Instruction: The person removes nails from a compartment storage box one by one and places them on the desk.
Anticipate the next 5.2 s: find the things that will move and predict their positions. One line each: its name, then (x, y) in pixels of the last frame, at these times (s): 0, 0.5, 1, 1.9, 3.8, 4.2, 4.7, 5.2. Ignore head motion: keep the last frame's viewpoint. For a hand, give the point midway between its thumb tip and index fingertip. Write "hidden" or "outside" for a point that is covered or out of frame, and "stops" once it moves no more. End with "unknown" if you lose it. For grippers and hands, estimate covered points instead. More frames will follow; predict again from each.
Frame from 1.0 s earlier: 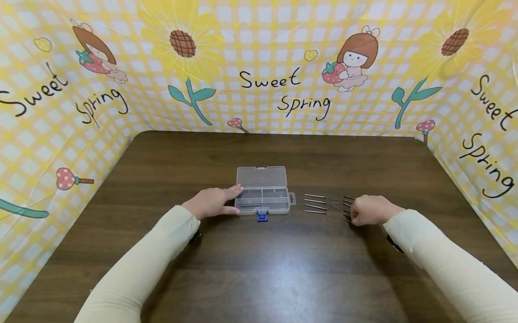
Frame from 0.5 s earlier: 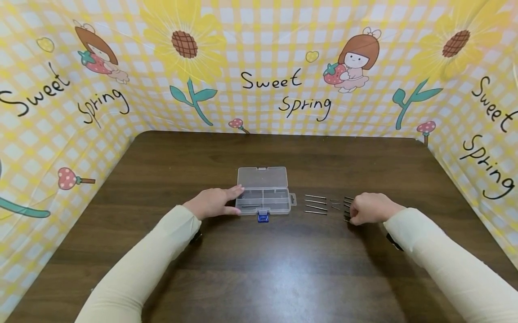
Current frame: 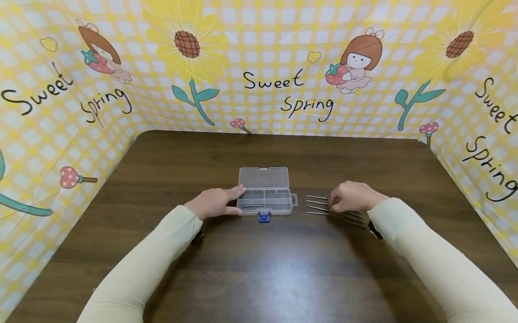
right hand: (323, 207) (268, 198) (244, 206) (240, 204) (346, 192) stops

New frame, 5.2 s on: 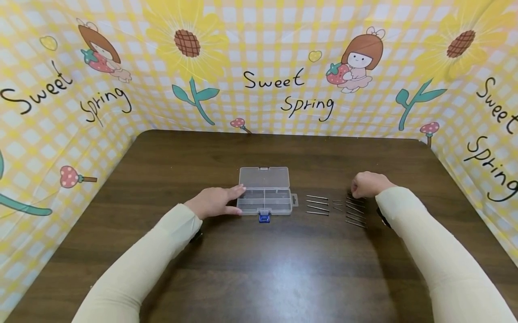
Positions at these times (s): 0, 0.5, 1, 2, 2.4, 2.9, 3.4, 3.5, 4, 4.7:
long metal nail: hidden hidden hidden hidden hidden hidden hidden hidden (306, 211) (360, 226)
right hand: (346, 195) (334, 190) (302, 197) (244, 203) (241, 206) (241, 207) (244, 202) (248, 201) (301, 210) (352, 226)

